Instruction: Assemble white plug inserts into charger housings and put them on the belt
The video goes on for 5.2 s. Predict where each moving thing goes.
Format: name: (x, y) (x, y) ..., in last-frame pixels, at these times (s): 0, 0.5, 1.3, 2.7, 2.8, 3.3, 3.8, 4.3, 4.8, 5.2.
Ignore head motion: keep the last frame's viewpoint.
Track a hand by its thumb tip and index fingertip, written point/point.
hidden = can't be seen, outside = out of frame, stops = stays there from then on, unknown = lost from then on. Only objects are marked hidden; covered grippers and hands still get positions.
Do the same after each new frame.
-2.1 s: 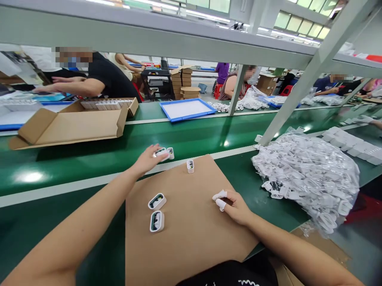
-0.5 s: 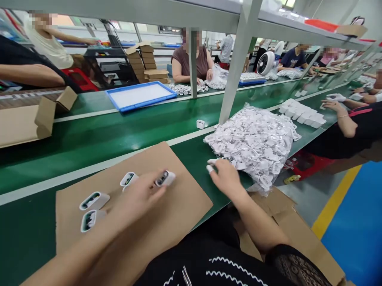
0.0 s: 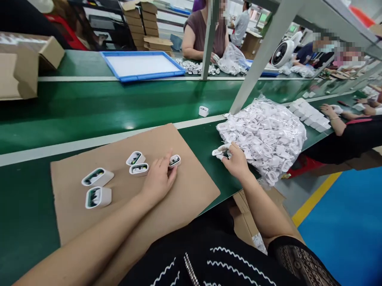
white charger housing: (174, 161) (166, 157) (170, 159) (175, 157) (175, 156) (174, 156) (173, 158) (173, 159) (173, 159) (152, 155)
white two-pin plug insert: (220, 153) (163, 150) (161, 140) (170, 151) (169, 151) (165, 151) (167, 156) (168, 159) (170, 158) (147, 152)
left hand: (177, 167)/(176, 151) (171, 159)/(169, 153) (180, 161)/(175, 154) (180, 161)/(179, 158) (180, 161)/(179, 158) (179, 161)/(179, 157) (180, 161)/(179, 160) (181, 161)/(179, 160) (181, 162)/(179, 159) (162, 155)/(161, 147)
right hand: (220, 155)/(218, 151) (183, 152)/(172, 145) (176, 145)/(175, 138) (185, 155)/(177, 159) (186, 154)/(177, 158) (185, 154)/(177, 159) (187, 155)/(179, 159) (187, 154)/(178, 157) (186, 155)/(178, 154) (208, 157)/(206, 143)

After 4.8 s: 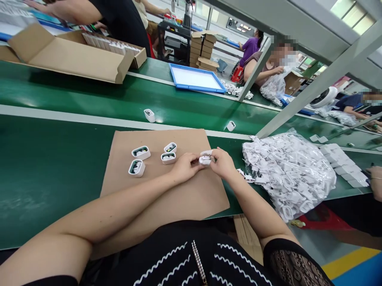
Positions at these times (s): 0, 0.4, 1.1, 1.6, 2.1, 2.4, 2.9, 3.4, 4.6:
white charger housing: (205, 160) (202, 153) (111, 103) outside stops
white charger housing: (150, 115) (150, 115) (127, 111) (179, 132) (199, 163) (196, 163) (189, 165) (190, 163) (125, 106)
white two-pin plug insert: (205, 159) (200, 148) (109, 99) stops
white two-pin plug insert: hidden hidden (244, 173) (224, 155) (212, 159) (211, 161) (192, 163) (192, 161) (121, 101)
left hand: (205, 166)/(203, 163) (197, 154)/(196, 148) (125, 106)/(104, 97) (167, 138)/(166, 126) (196, 174)/(196, 160) (197, 172)/(195, 167) (196, 171)/(193, 171) (197, 171)/(193, 172) (129, 112)/(122, 109)
right hand: (210, 162)/(204, 158) (230, 170)/(232, 157) (242, 173)/(240, 167) (214, 156)/(212, 147) (208, 164)/(209, 151) (209, 164)/(209, 159) (202, 167)/(195, 169) (202, 166)/(195, 169) (241, 174)/(237, 166)

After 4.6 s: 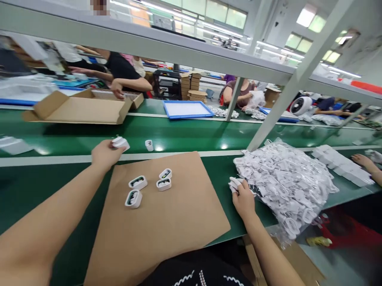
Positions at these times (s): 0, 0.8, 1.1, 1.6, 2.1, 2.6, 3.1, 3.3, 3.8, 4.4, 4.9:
white charger housing: (121, 144) (106, 149) (106, 149) (106, 149) (106, 149) (106, 149) (106, 149) hidden hidden hidden hidden
white charger housing: (149, 145) (135, 144) (171, 166) (192, 192) (192, 191) (193, 191) (193, 194) (193, 193) (194, 193) (193, 194) (178, 145)
white two-pin plug insert: (117, 141) (102, 145) (102, 145) (102, 145) (102, 145) (102, 145) hidden hidden hidden hidden hidden
white two-pin plug insert: (234, 186) (226, 189) (212, 173) (201, 182) (194, 189) (194, 189) (193, 191) (193, 191) (194, 190) (193, 192) (177, 142)
white two-pin plug insert: hidden hidden hidden hidden hidden hidden hidden hidden hidden (253, 199) (204, 182)
left hand: (126, 147)/(120, 145) (141, 146)/(137, 139) (177, 169)/(171, 160) (200, 199)/(195, 187) (195, 194)/(192, 194) (196, 196)/(190, 197) (194, 196)/(196, 193) (192, 196)/(195, 194) (192, 198)/(194, 189) (193, 198)/(194, 192) (183, 149)/(177, 145)
right hand: (236, 189)/(231, 181) (225, 188)/(226, 184) (212, 172)/(210, 167) (198, 180)/(198, 176) (196, 191)/(189, 191) (199, 193)/(194, 191) (198, 195)/(196, 195) (198, 195)/(194, 192) (196, 195)/(193, 190) (259, 205)/(253, 201) (208, 188)/(205, 182)

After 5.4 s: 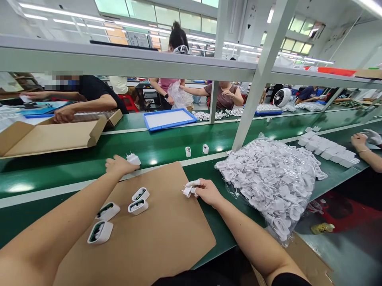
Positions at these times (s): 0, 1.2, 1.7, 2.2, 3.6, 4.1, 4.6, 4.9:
white charger housing: (134, 160) (98, 167) (98, 167) (98, 167) (98, 167) (98, 167) (98, 167) hidden
white charger housing: (188, 152) (163, 200) (153, 202) (149, 203) hidden hidden hidden (92, 164)
white charger housing: (205, 149) (205, 149) (205, 149) (205, 149) (205, 149) (205, 149) (205, 149) (107, 167)
white two-pin plug insert: (131, 156) (93, 163) (93, 163) (93, 163) hidden hidden hidden hidden
white two-pin plug insert: (188, 191) (166, 190) (121, 205) (127, 204) hidden hidden hidden (88, 164)
left hand: (145, 159)/(133, 156) (178, 203)/(173, 200) (170, 203)/(172, 199) (170, 204)/(170, 202) unknown
right hand: (191, 190)/(187, 187) (182, 189)/(186, 183) (174, 198)/(165, 192) (178, 195)/(170, 199) (238, 192)/(238, 182) (229, 184)/(233, 179) (228, 195)/(224, 194) (216, 191)/(214, 188)

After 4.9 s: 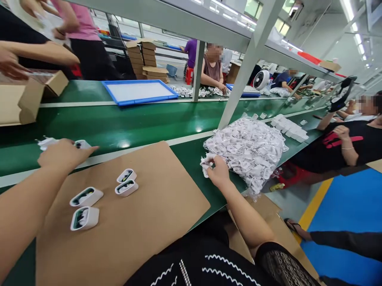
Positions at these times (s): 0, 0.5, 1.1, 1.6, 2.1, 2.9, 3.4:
white charger housing: (50, 144) (24, 152) stops
white charger housing: (82, 145) (151, 172) (165, 184) (167, 185) (169, 185) (173, 183) (174, 183)
white two-pin plug insert: (44, 143) (11, 149) (11, 149) (11, 149) (11, 149) (11, 149) hidden
white two-pin plug insert: (206, 165) (180, 164) (168, 171) (170, 180) (174, 173) (163, 180) (166, 180)
left hand: (99, 147)/(74, 145) (146, 176)/(146, 166) (161, 186)/(159, 178) (160, 186)/(161, 179) (160, 187)/(162, 180) stops
right hand: (208, 166)/(207, 163) (180, 165)/(178, 158) (177, 163)/(174, 161) (172, 176)/(166, 168) (171, 176)/(172, 168) (167, 180)/(157, 182) (166, 181)/(159, 184)

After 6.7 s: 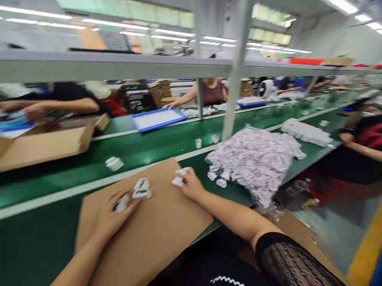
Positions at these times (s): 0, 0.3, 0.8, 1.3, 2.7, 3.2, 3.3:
white charger housing: (124, 199) (117, 203) (122, 204) (118, 202) hidden (116, 202) (116, 202)
white charger housing: (121, 207) (112, 213) (114, 216) (115, 213) hidden (112, 215) (112, 215)
white charger housing: (199, 143) (199, 143) (199, 143) (199, 143) (157, 158) (174, 198) (177, 198)
left hand: (143, 192)/(135, 188) (132, 204)/(129, 192) (127, 208)/(128, 194) (129, 208)/(116, 192) (161, 156)/(156, 156) (170, 199)/(170, 191) (171, 200)/(169, 191)
right hand: (175, 185)/(174, 175) (176, 187)/(170, 178) (180, 184)/(177, 174) (179, 182)/(180, 172) (179, 177)/(179, 175) (173, 180)/(176, 180) (171, 185)/(173, 181)

